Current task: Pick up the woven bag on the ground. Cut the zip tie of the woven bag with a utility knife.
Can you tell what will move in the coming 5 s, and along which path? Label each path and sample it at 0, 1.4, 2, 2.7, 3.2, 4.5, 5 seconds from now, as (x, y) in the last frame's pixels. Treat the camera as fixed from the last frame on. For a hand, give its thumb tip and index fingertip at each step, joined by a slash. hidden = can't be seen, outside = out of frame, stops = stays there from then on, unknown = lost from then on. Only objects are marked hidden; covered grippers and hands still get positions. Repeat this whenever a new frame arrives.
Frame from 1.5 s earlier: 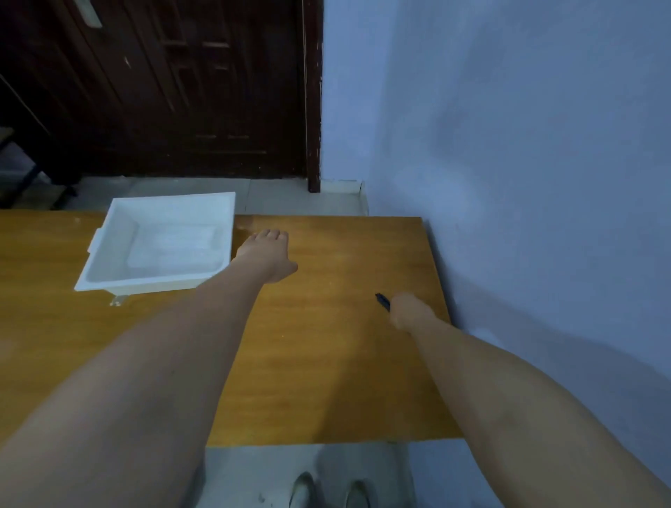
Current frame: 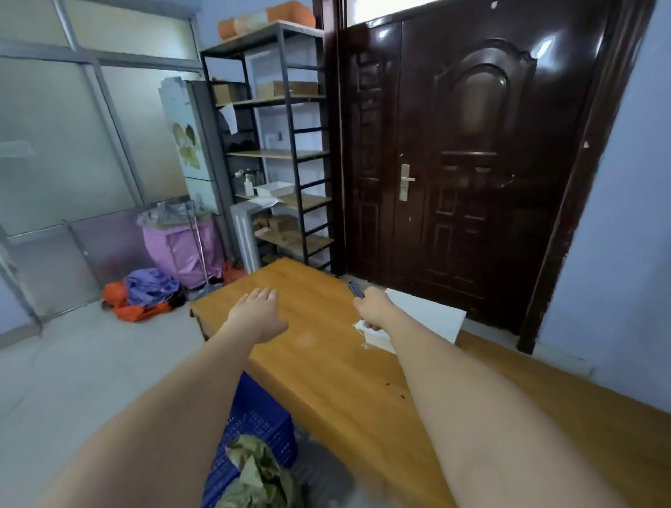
black utility knife: (358, 291) (291, 489) (285, 483) (268, 492) (259, 489) outside outside
green woven bag: (257, 479) (252, 494) outside outside outside outside outside
left hand: (288, 319)/(276, 284) (261, 447)/(261, 435) (253, 497)/(252, 503) (255, 506)/outside outside outside outside
right hand: (357, 299)/(360, 309) (286, 501)/(284, 503) (283, 493)/(280, 497) (268, 498)/outside (261, 494)/(262, 505) outside outside

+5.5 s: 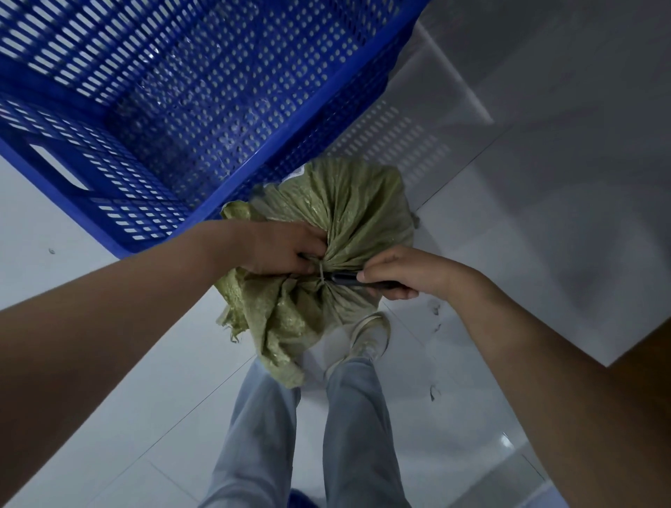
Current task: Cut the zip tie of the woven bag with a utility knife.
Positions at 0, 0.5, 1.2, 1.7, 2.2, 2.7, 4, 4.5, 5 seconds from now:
black utility knife: (359, 279) (364, 295) (348, 287) (358, 286) (368, 289) (402, 312) (391, 230) (401, 218) (420, 223)
green woven bag: (325, 257) (322, 254) (327, 254) (338, 250) (342, 248) (336, 249) (327, 290) (325, 285) (335, 284)
thin white zip tie: (321, 271) (321, 271) (321, 271) (321, 271) (321, 271) (393, 350) hidden hidden hidden
left hand: (321, 270)/(318, 268) (315, 273)/(325, 270) (328, 281)/(333, 270) (331, 270)/(332, 266) (340, 269)/(338, 266) (331, 272)/(334, 261) (298, 307)/(313, 283) (251, 395)/(244, 433) (317, 185)/(318, 237)
right hand: (354, 277)/(377, 292) (371, 298)/(355, 309) (353, 286)/(380, 307) (363, 289)/(387, 321) (372, 289)/(389, 322) (399, 295)/(405, 331) (390, 254)/(379, 256) (397, 241)/(399, 211) (417, 251)/(412, 224)

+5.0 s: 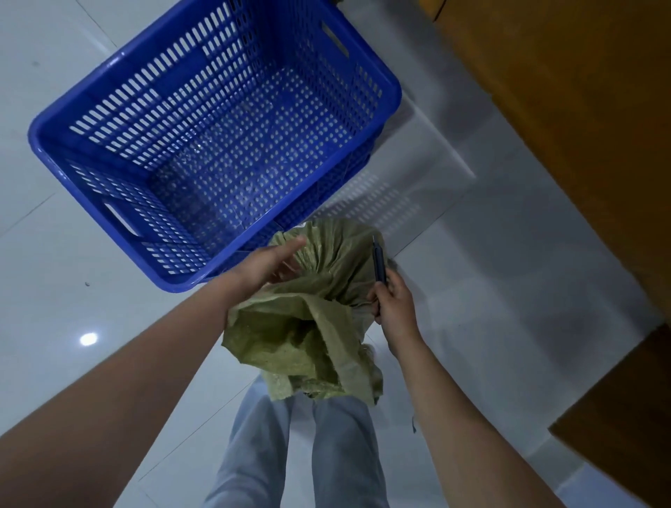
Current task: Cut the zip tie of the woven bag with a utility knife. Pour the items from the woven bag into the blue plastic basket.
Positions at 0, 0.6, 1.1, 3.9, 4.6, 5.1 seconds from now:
black utility knife: (380, 265) (408, 276) (467, 303) hidden hidden outside
green woven bag: (317, 306) (330, 297) (306, 346) hidden outside outside
left hand: (305, 239)/(305, 272) (337, 297)/(331, 290) (309, 278)/(311, 299) unknown
right hand: (377, 285)/(375, 265) (409, 300)/(402, 275) (445, 331)/(450, 339) unknown

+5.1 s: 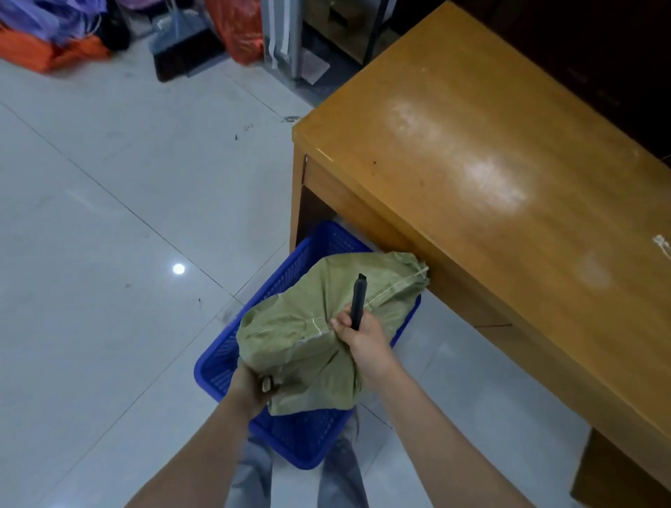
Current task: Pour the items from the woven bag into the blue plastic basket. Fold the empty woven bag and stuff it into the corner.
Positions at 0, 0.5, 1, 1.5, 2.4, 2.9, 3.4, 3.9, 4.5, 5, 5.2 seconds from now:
black utility knife: (358, 303) (358, 311) (366, 320) (431, 297) (583, 207) (615, 144) outside hidden hidden hidden hidden
green woven bag: (320, 330) (322, 341) (331, 356) (327, 356) (425, 303) (451, 263) (442, 277) hidden hidden hidden hidden
left hand: (253, 350)/(262, 352) (290, 359)/(278, 315) (298, 343)/(305, 344) (265, 318)/(281, 312) (304, 243)/(340, 231) (277, 198)/(320, 195) (480, 33)/outside unknown
right hand: (330, 325)/(347, 328) (338, 330)/(350, 331) (357, 339)/(357, 327) (420, 314)/(421, 317) (568, 203)/(552, 213) (594, 171)/(586, 178) outside unknown

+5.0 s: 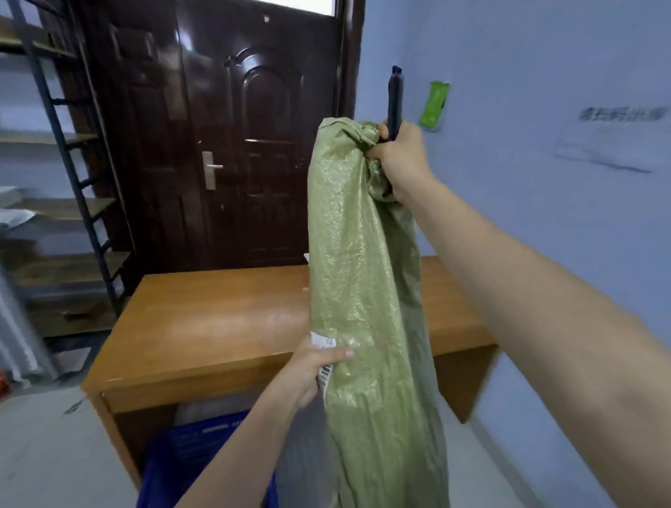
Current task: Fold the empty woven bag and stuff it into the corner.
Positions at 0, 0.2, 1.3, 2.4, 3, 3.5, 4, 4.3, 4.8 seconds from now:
black utility knife: (394, 105) (479, 122) hidden hidden hidden hidden hidden hidden hidden
green woven bag: (372, 319) (442, 344) hidden hidden hidden hidden hidden hidden hidden
left hand: (356, 362)/(355, 339) (409, 375)/(405, 345) unknown
right hand: (371, 161)/(387, 140) (454, 163)/(469, 156) unknown

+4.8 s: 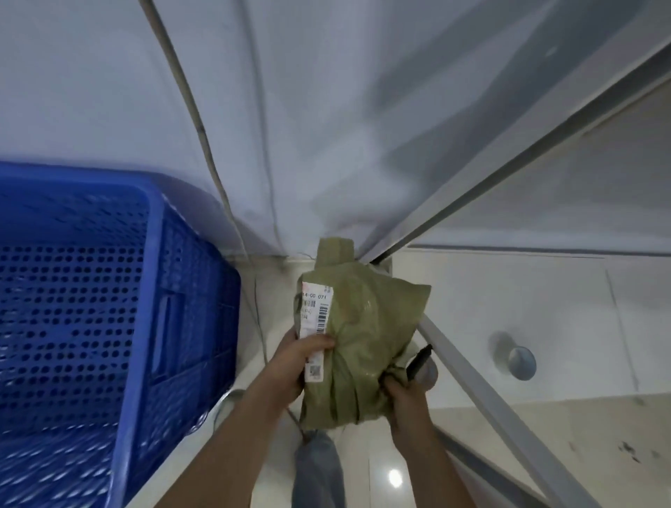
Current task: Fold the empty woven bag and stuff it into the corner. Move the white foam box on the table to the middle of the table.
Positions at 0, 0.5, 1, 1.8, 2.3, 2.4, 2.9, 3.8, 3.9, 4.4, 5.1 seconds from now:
black utility knife: (417, 363) (368, 340) (354, 312) (327, 304) hidden hidden hidden (346, 289) (349, 283) (488, 215) hidden
green woven bag: (356, 337) (321, 340) (317, 315) (328, 294) (328, 294) (328, 294) (328, 296) (329, 305) (329, 305) (329, 305) hidden
left hand: (337, 348)/(339, 323) (294, 342)/(301, 330) (301, 318)/(299, 308) (310, 294)/(297, 278) (322, 310)/(313, 278) (320, 312)/(310, 276) (319, 311)/(314, 277) (316, 306)/(308, 265) (318, 294)/(307, 246) (300, 208)/outside unknown
right hand: (378, 376)/(380, 370) (342, 346)/(333, 341) (344, 328)/(345, 317) (324, 325)/(333, 311) (331, 304)/(340, 295) (331, 305)/(341, 295) (328, 304)/(344, 290) (347, 301)/(345, 306) (350, 293)/(348, 302) (476, 247)/(461, 242) unknown

